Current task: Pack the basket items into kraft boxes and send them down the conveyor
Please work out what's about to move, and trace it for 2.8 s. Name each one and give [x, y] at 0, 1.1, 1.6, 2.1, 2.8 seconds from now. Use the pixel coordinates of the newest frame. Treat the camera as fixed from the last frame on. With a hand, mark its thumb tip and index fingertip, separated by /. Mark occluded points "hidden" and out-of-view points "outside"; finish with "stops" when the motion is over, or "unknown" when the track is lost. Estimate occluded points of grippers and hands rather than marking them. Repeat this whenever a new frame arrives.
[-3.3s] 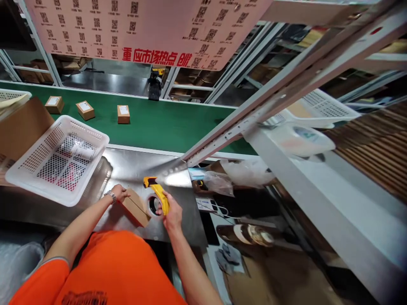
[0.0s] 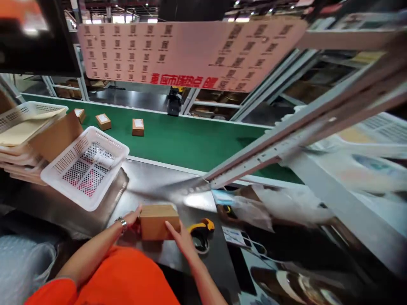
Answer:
small kraft box: [159, 222] [150, 210] stops
white shipping label: [104, 158] [106, 160] [102, 162] [126, 194] [157, 223]
right hand: [168, 222]/[170, 215] [112, 170]/[113, 166] [105, 165]/[108, 165] [124, 197]/[126, 204] [159, 243]/[156, 244]

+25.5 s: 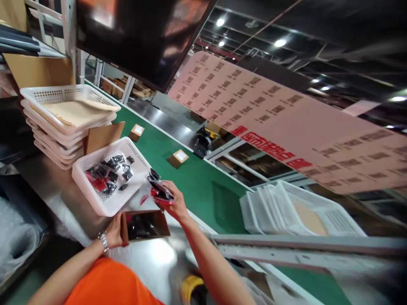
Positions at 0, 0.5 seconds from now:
bunch of bagged red and black items: [159, 190] [140, 235]
right hand: [154, 197]/[156, 186] [141, 243]/[137, 237]

